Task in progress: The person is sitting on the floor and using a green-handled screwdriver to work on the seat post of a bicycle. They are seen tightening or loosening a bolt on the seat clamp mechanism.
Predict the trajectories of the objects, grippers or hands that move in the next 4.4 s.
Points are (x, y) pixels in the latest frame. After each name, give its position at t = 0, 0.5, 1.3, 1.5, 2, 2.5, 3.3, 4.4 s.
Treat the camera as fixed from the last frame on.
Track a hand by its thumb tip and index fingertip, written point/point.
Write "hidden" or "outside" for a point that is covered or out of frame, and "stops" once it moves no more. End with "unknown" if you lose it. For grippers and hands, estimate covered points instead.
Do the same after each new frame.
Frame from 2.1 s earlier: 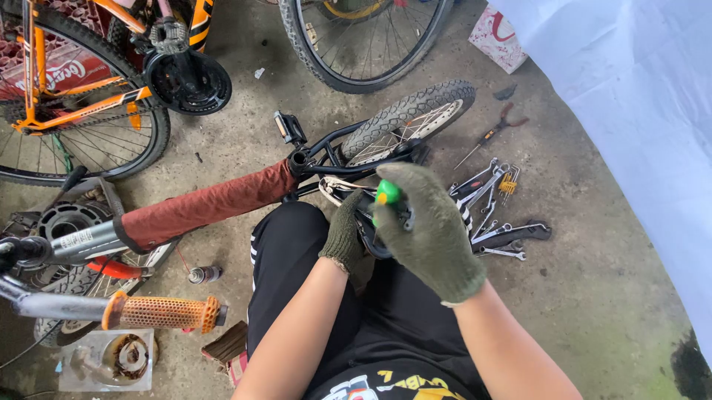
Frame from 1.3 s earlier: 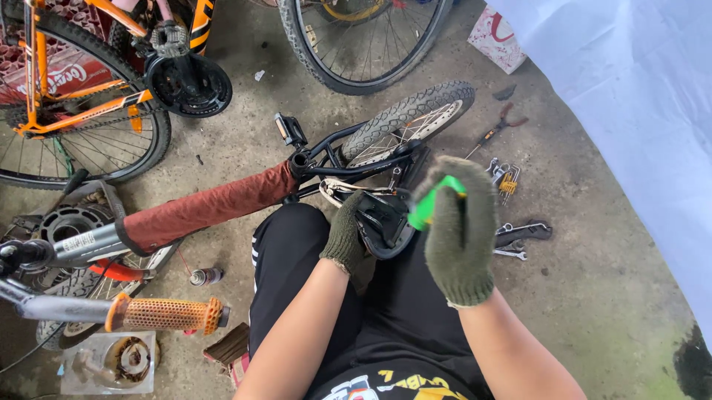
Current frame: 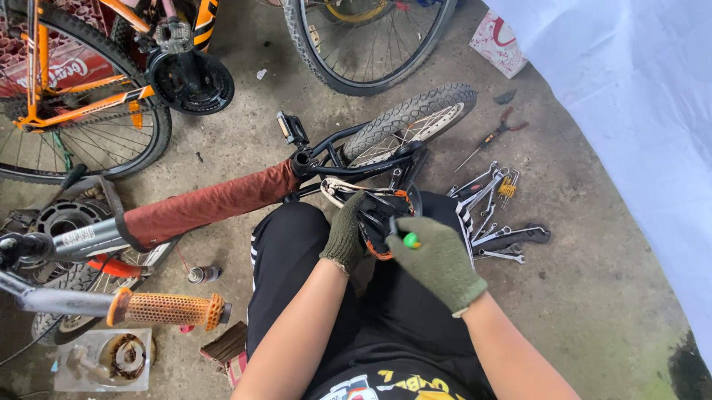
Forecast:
green and yellow screwdriver: (413, 241) (452, 221) (467, 246) (455, 242) (439, 238) (437, 239) (435, 244) (419, 223)
black saddle with orange and white trim: (376, 217) (382, 222) (371, 239) stops
curved grey plastic saddle trim: (415, 206) (421, 200) (388, 206) (383, 205) (377, 215) (372, 212) (375, 230) (374, 224)
left hand: (370, 186)/(368, 197) (365, 192)/(366, 200) (346, 212)/(350, 213) (344, 212)/(350, 213) (351, 211)/(357, 213) (349, 209)/(355, 211) (357, 202)/(352, 204) (353, 204)/(345, 210)
right hand: (390, 243)/(398, 224) (418, 220)/(428, 203) (431, 227)/(436, 206) (423, 236)/(430, 209) (401, 244)/(414, 219) (402, 245)/(413, 222) (404, 215)/(406, 197) (384, 225)/(402, 207)

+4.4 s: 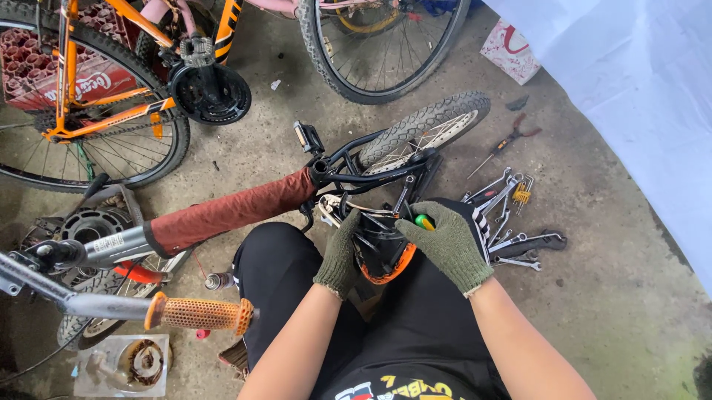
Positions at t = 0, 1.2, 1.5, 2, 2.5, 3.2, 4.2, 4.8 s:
green and yellow screwdriver: (429, 227) (428, 228) (441, 226) (504, 256) (458, 235) (438, 243) hidden hidden
black saddle with orange and white trim: (377, 242) (377, 243) (384, 243) (384, 221) (376, 192) (377, 192) (367, 174) (364, 167)
curved grey plastic saddle trim: (384, 229) (382, 229) (392, 233) (459, 212) (416, 264) (397, 202) (386, 191) (384, 188)
left hand: (363, 209)/(355, 216) (354, 210)/(353, 212) (361, 208)/(363, 213) (360, 199)/(369, 203) (361, 166)/(359, 178) (367, 188)/(367, 189) (371, 196)/(357, 196) (368, 196)/(355, 191)
right hand: (394, 229)/(412, 212) (396, 234)/(409, 213) (418, 222)/(424, 208) (504, 196)/(505, 199) (431, 239)/(436, 226) (402, 220)/(408, 218) (389, 211)/(392, 211) (385, 203)/(388, 205)

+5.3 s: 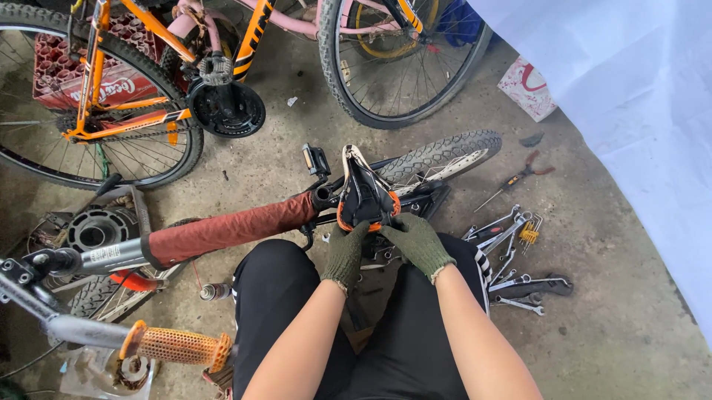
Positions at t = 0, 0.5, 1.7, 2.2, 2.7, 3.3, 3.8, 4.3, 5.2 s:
green and yellow screwdriver: hidden hidden (423, 267) (437, 289) (416, 273) (407, 292) (452, 331) (452, 330) (394, 284)
curved grey plastic saddle trim: (385, 214) (386, 215) (382, 240) (375, 258) (383, 263) (378, 270) (377, 267) (378, 264) (363, 264)
left hand: (373, 221)/(357, 213) (373, 215)/(357, 208) (369, 220)/(355, 218) (359, 259)/(343, 245) (390, 282)/(393, 251) (386, 287)/(377, 282) (383, 293)/(376, 276) (378, 291)/(381, 253) (364, 278)/(371, 258)
right hand: (386, 232)/(388, 230) (386, 229)/(390, 224) (391, 234)/(396, 229) (401, 250)/(407, 241) (392, 275)/(392, 258) (373, 281)/(387, 265) (376, 281)/(379, 270) (377, 277)/(379, 268) (364, 280)/(368, 254)

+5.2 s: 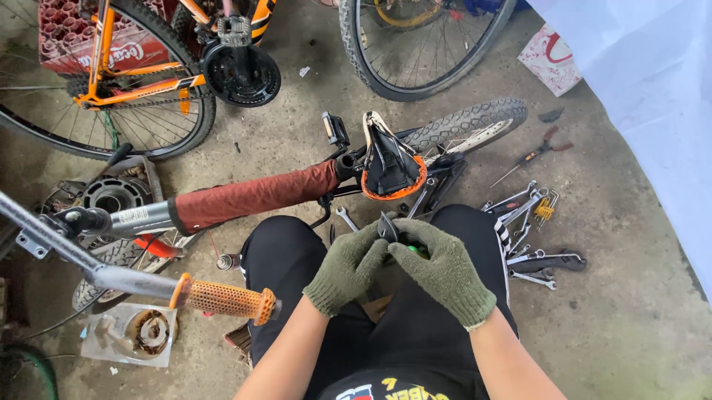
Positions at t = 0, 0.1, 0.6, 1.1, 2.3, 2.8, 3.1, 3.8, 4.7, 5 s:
green and yellow screwdriver: (416, 249) (415, 250) (406, 263) (392, 283) (450, 244) (433, 237) (430, 238) (426, 237) (415, 251) (434, 266)
curved grey plastic saddle trim: (386, 229) (386, 230) (383, 232) (361, 242) (378, 252) (382, 250) (379, 244) (377, 242) (365, 241) (359, 237)
left hand: (388, 242)/(394, 223) (391, 238)/(391, 228) (374, 244)/(376, 224) (347, 243)/(368, 230) (340, 232)/(352, 214) (348, 236)/(356, 212) (350, 238)/(355, 212) (352, 237)/(356, 214) (352, 237)/(355, 218) (341, 236)/(350, 215)
right hand: (386, 245)/(390, 220) (385, 245)/(390, 224) (380, 263)/(390, 235) (363, 280)/(364, 249) (478, 241)/(511, 231) (453, 237)/(484, 230) (450, 239)/(481, 233) (445, 236)/(477, 232) (433, 281)/(437, 246) (457, 298)/(453, 260)

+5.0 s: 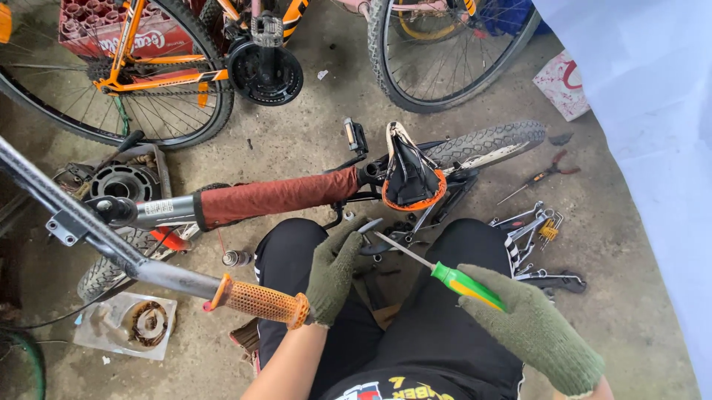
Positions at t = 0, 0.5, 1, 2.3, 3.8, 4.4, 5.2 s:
green and yellow screwdriver: (447, 276) (439, 270) (441, 264) (442, 270) (430, 267) (440, 262) (379, 232)
curved grey plastic saddle trim: (375, 242) (364, 236) (365, 234) (365, 237) (364, 244) (323, 222) (309, 227)
left hand: (358, 239)/(366, 218) (353, 243)/(356, 220) (358, 250)/(360, 222) (358, 245)/(362, 221) (339, 233)/(348, 212) (378, 266)/(367, 217) (372, 259)/(372, 226)
right hand: (470, 310)/(466, 272) (456, 298)/(450, 266) (455, 289)/(459, 252) (452, 296)/(470, 270) (442, 300)/(450, 266) (416, 281)/(424, 258) (368, 247)/(380, 235)

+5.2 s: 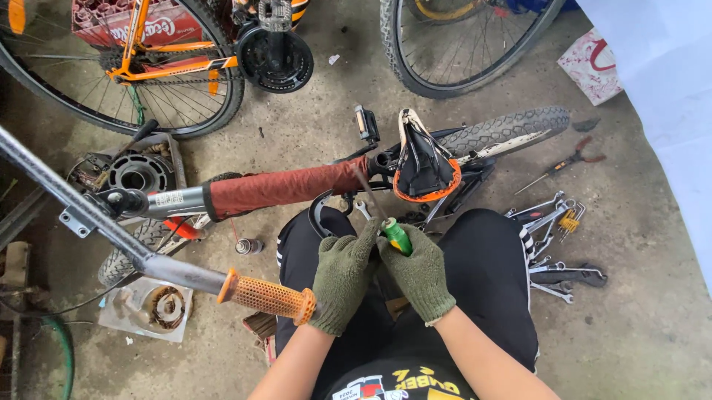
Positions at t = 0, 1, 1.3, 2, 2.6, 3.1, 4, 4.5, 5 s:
green and yellow screwdriver: (389, 226) (420, 258) (428, 265) (427, 262) (434, 260) (424, 240) (425, 228) (423, 227) (418, 224)
curved grey plastic saddle trim: (318, 220) (358, 236) (364, 239) (365, 238) (364, 229) (357, 230) stops
left hand: (382, 254)/(382, 220) (341, 238)/(339, 210) (335, 223)/(347, 199) (341, 221)/(351, 203) (351, 226)/(355, 205) (336, 215)/(343, 195) (337, 216)/(348, 198) stops
right hand: (378, 241)/(390, 229) (420, 288)/(423, 255) (434, 295)/(440, 257) (435, 291)/(438, 254) (443, 282)/(444, 253) (445, 267)/(464, 257) (451, 248)/(519, 204) (448, 249)/(496, 210) (448, 252)/(484, 212)

